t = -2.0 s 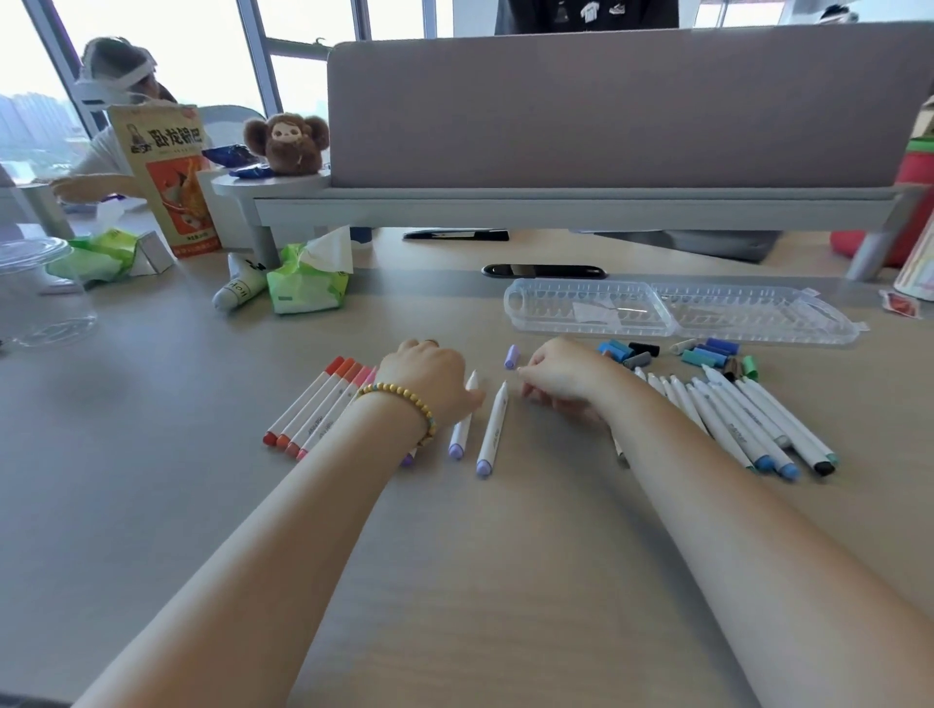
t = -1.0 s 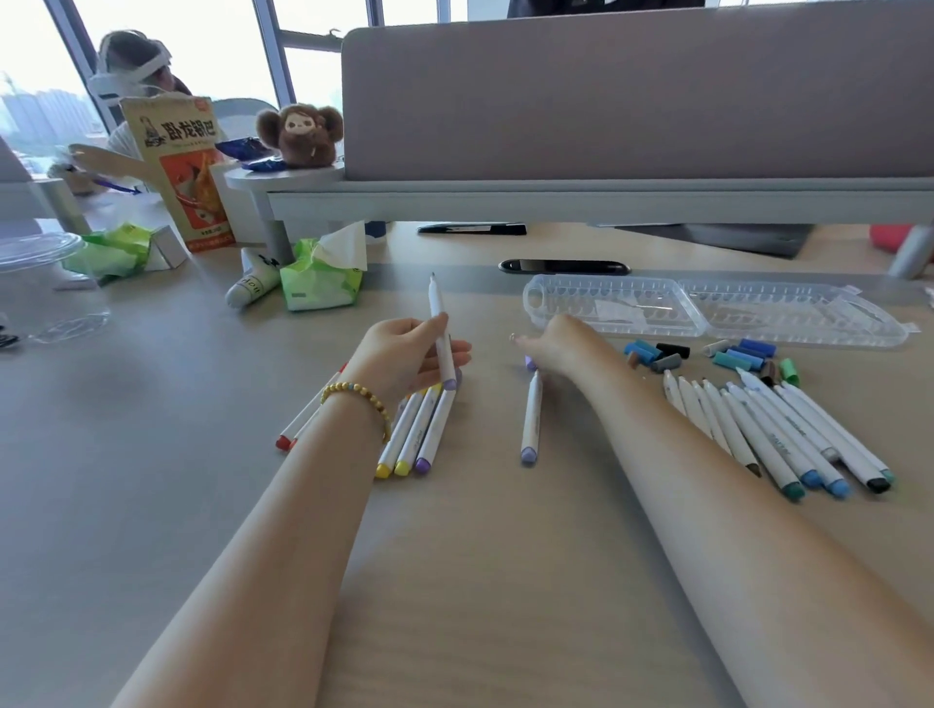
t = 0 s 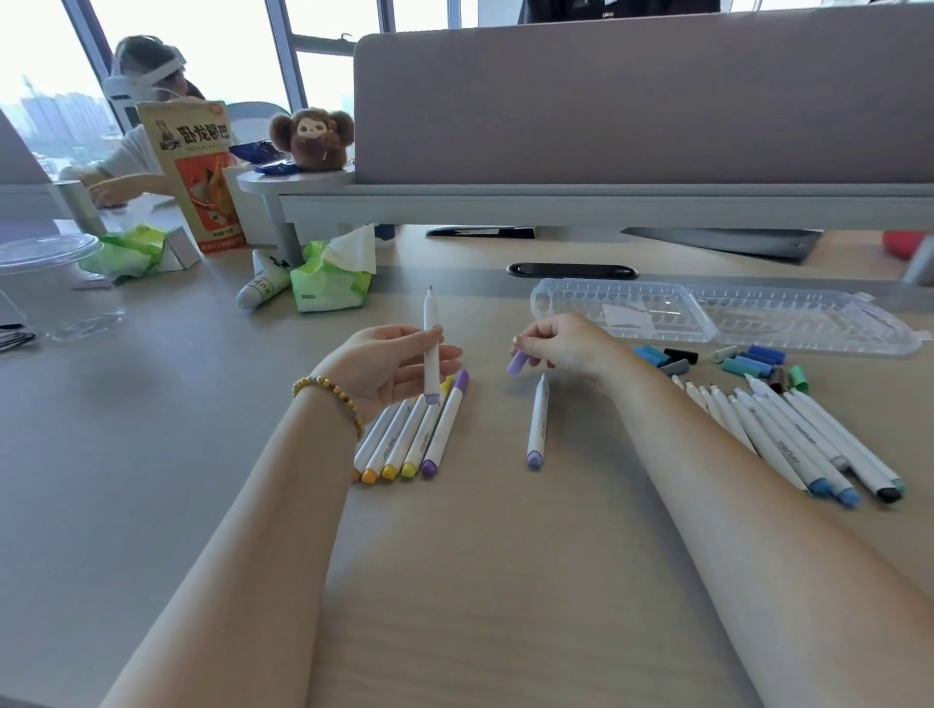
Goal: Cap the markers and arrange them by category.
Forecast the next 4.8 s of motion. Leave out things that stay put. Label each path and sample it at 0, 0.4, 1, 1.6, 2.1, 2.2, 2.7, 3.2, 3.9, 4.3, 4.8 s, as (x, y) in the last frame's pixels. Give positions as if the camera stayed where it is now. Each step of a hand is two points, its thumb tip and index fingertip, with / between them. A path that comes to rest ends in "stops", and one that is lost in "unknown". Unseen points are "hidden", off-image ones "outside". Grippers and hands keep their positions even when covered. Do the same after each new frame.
white marker with lilac end: (432, 346) (434, 352) (389, 338) (447, 363) (472, 383) (472, 382) (469, 379) (481, 385) (492, 387) (500, 389) (502, 392)
lilac cap: (517, 362) (519, 378) (520, 379) (522, 380) (522, 380) (522, 380) (532, 350) (543, 319) (528, 332) (522, 332) (518, 335)
periwinkle cap: (438, 355) (433, 356) (426, 358) (510, 316) (582, 372) (564, 386) stops
left hand: (444, 334)/(447, 344) (449, 338)/(449, 348) (401, 323)/(402, 333) (460, 350)/(464, 361) (487, 369)/(489, 382) (487, 368)/(489, 381) (485, 362)/(487, 376) (500, 371)/(502, 385) (509, 372)/(512, 381) (516, 379)/(524, 392) (518, 370)/(523, 387)
right hand: (515, 338)/(511, 356) (515, 353)/(506, 369) (420, 354)/(435, 359) (520, 321)/(496, 315) (554, 348)/(560, 365) (550, 348)/(551, 360) (510, 375)/(506, 376) (544, 294)/(544, 315) (520, 300)/(521, 331) (527, 315)/(509, 328) (526, 319)/(503, 324)

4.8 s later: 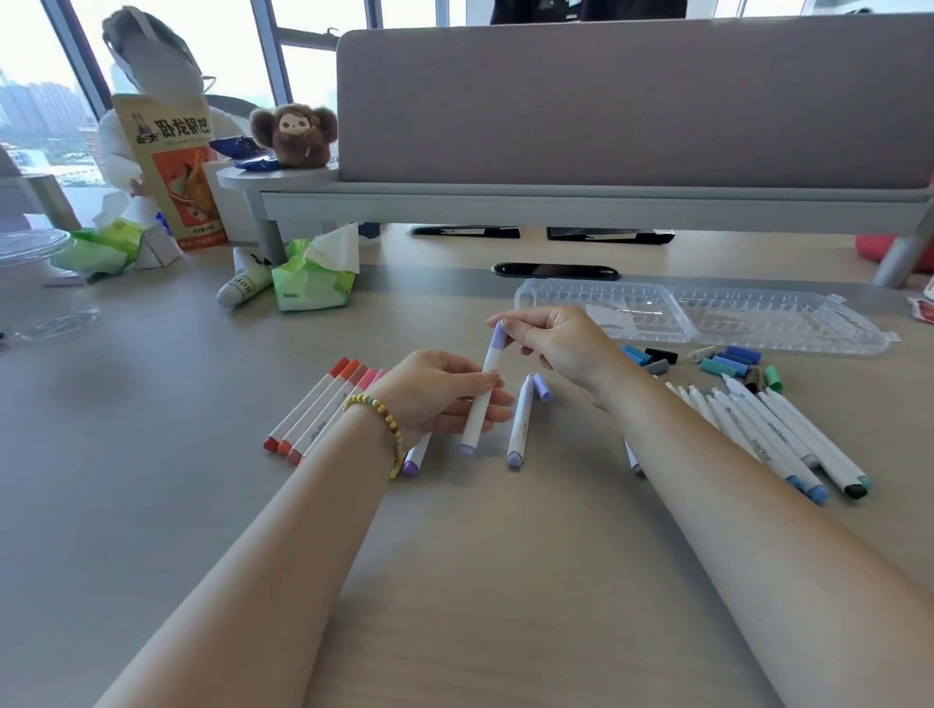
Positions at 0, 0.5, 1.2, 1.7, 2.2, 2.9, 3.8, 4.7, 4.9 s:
white marker with lilac end: (483, 393) (467, 396) (461, 413) (457, 426) stops
white marker with periwinkle end: (521, 422) (521, 422) (507, 369) (514, 383) (511, 386) (497, 389) hidden (492, 414) (492, 414)
lilac cap: (499, 336) (479, 377) hidden hidden hidden hidden hidden (467, 377) (467, 377)
periwinkle cap: (541, 387) (541, 387) (561, 359) (561, 323) (533, 332) (520, 350) hidden (480, 373) (480, 373)
left hand: (499, 370)/(504, 387) (491, 367)/(449, 371) (508, 366)/(488, 391) (525, 372)/(531, 385) (527, 378)/(530, 390) (492, 363)/(499, 387) (530, 378)/(521, 363) (655, 393)/(626, 420) (653, 389)/(624, 420)
right hand: (507, 319)/(486, 324) (553, 353)/(560, 366) (552, 356)/(563, 376) (565, 318)/(558, 321) (535, 317)/(518, 324) (516, 338)/(517, 345) (660, 342)/(639, 344) (790, 382)/(772, 385) (825, 393)/(813, 397)

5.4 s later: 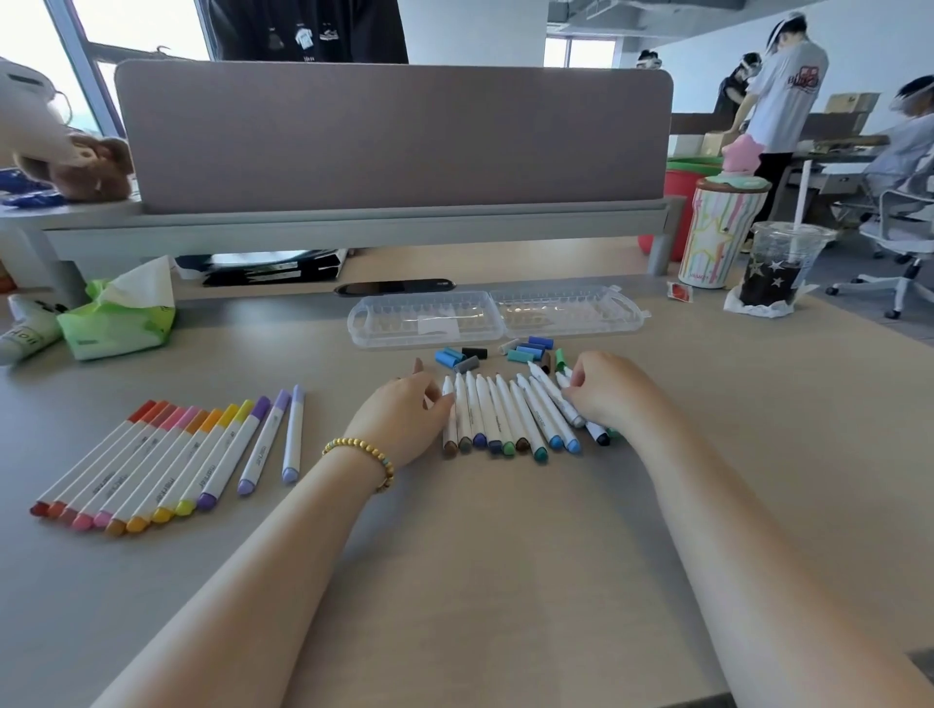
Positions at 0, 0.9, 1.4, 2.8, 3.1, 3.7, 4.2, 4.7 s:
white marker with black end: (584, 415) (534, 355) (395, 333) (439, 373) (437, 373) (451, 384) (432, 376) (374, 395)
black cap: (474, 352) (474, 352) (474, 352) (510, 335) (511, 347) (490, 355) (453, 346) (384, 375)
left hand: (448, 387)/(439, 399) (447, 363)/(465, 372) (409, 344)/(410, 351) (439, 373)/(452, 391) (437, 373)/(451, 388) (451, 386)/(461, 386) (428, 377)/(448, 387) (374, 383)/(360, 412)
right hand: (574, 385)/(575, 385) (530, 351)/(524, 364) (493, 324)/(479, 316) (512, 335)/(503, 332) (507, 333)/(493, 332) (491, 331)/(477, 351) (476, 337)/(458, 329) (556, 338)/(544, 318)

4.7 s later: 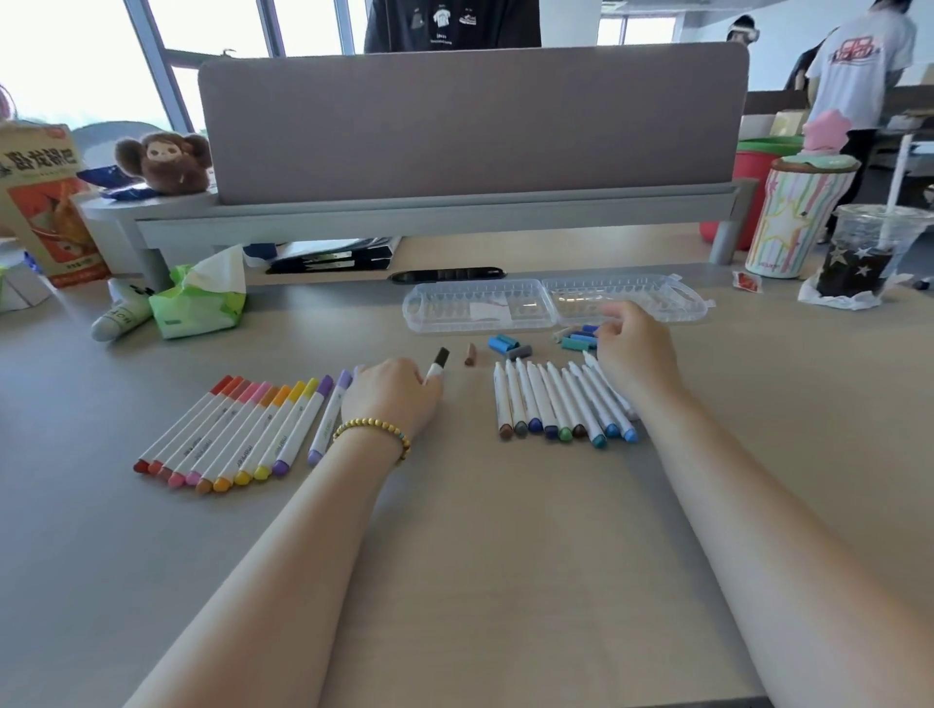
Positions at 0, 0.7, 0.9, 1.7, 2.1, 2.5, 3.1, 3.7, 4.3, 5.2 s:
white marker with black end: (430, 377) (457, 398) (464, 397) (469, 407) stops
black cap: (441, 358) (450, 363) (466, 361) hidden hidden hidden hidden hidden hidden hidden
white marker with dark brown end: (565, 400) (565, 400) (565, 400) (568, 401) (561, 363) (501, 305) (498, 300) (482, 306) (499, 350) (504, 359)
dark brown cap: hidden (603, 350) (603, 350) (603, 350) (603, 350) (603, 350) (603, 350) (587, 336) (566, 318) (528, 314)
left hand: (431, 365)/(417, 394) (456, 377)/(441, 395) (468, 377)/(454, 374) (492, 366)/(478, 377) (465, 343)/(464, 361) (473, 333)/(485, 350) (505, 315)/(514, 322) (490, 313)/(501, 319) (495, 359)/(506, 369) (512, 362)/(526, 379)
right hand: (614, 325)/(601, 305) (636, 352)/(631, 360) (654, 360)/(652, 364) (560, 393)/(577, 402) (560, 360)/(583, 369) (483, 326)/(485, 327) (628, 320)/(610, 317) (603, 318)/(609, 327) (571, 307)/(573, 310) (541, 295)/(521, 296)

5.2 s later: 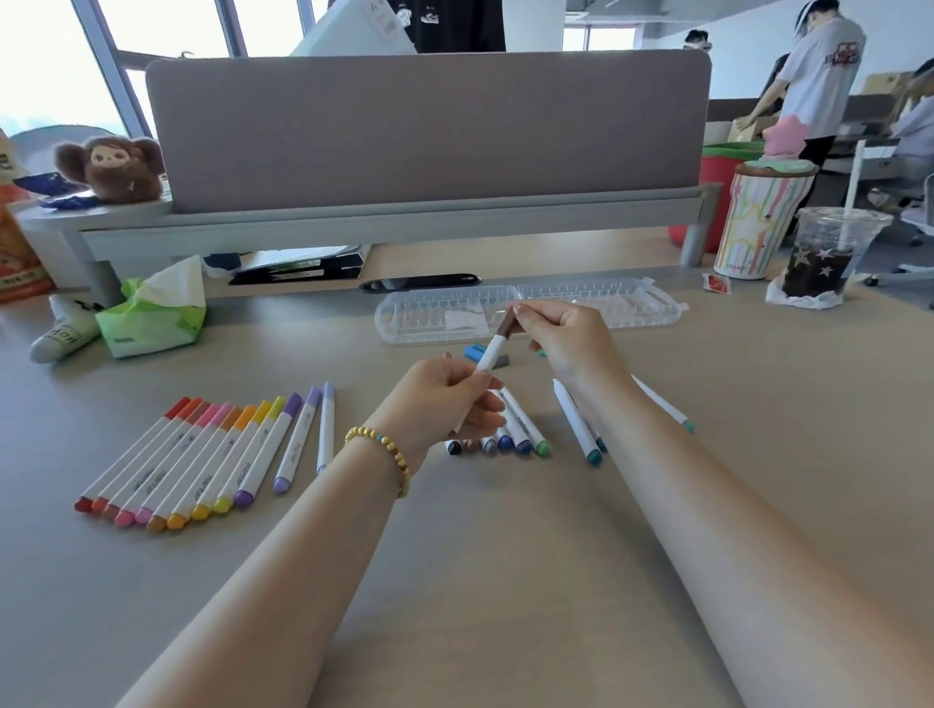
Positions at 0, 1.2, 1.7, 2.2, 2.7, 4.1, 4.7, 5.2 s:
white marker with black end: (452, 444) (437, 387) (412, 400) (414, 385) hidden (373, 401) stops
black cap: hidden (434, 371) (421, 371) (424, 375) hidden (387, 370) stops
white marker with dark brown end: (483, 371) (453, 447) (448, 441) (424, 445) (400, 471) hidden hidden hidden
white marker with tan end: (470, 442) (470, 442) (470, 442) (470, 442) (441, 377) (475, 375) (465, 407) (450, 387)
tan cap: hidden (449, 361) (449, 361) (449, 361) (449, 361) (527, 338) (495, 353) (476, 334)
left hand: (491, 374)/(506, 391) (462, 390)/(420, 384) (426, 407)/(388, 389) (439, 392)/(410, 399) (450, 380)/(418, 384) (473, 377)/(487, 399) (482, 375)/(505, 403) (468, 354)/(488, 377)
right hand: (519, 303)/(498, 304) (537, 318)/(514, 329) (540, 321)/(517, 334) (532, 329)/(512, 342) (507, 324)/(495, 338) (542, 327)/(522, 329) (508, 333)/(485, 343) (518, 320)/(496, 322)

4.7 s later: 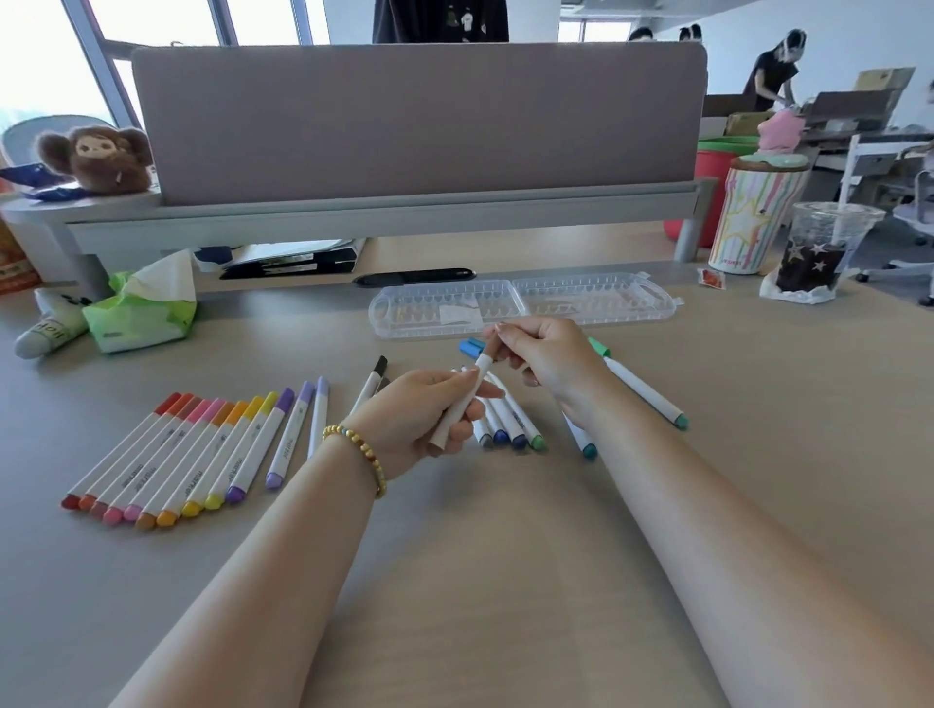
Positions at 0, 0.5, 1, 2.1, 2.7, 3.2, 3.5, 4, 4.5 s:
white marker with tan end: (460, 401) (447, 380) (433, 422) hidden hidden hidden (442, 422) stops
tan cap: (490, 347) (471, 328) (441, 358) hidden hidden hidden hidden hidden hidden
white marker with navy end: (505, 418) (505, 418) (505, 418) (505, 418) (505, 418) (505, 418) (515, 409) (507, 335) (476, 335)
white marker with mint end: (645, 391) (645, 391) hidden (617, 400) stops
white marker with grey end: (480, 429) (480, 429) (480, 429) (481, 417) hidden hidden hidden (444, 433) (444, 433)
white marker with royal blue end: (493, 422) (493, 422) (493, 422) (493, 422) (486, 394) (482, 407) (475, 414) (466, 424) (466, 424)
left hand: (477, 369)/(500, 398) (463, 348)/(483, 372) (434, 371)/(420, 410) (479, 373)/(485, 374) (487, 397)/(461, 399) (488, 374)/(457, 388) (520, 384)/(491, 390) (508, 321)/(510, 347) (486, 324)/(487, 338)
right hand: (503, 328)/(480, 338) (513, 314)/(491, 317) (601, 321)/(574, 320) (603, 369)/(609, 380) (574, 369)/(576, 376) (563, 377)/(569, 382) (605, 358)/(596, 367) (583, 330)/(567, 328) (567, 328)/(562, 326)

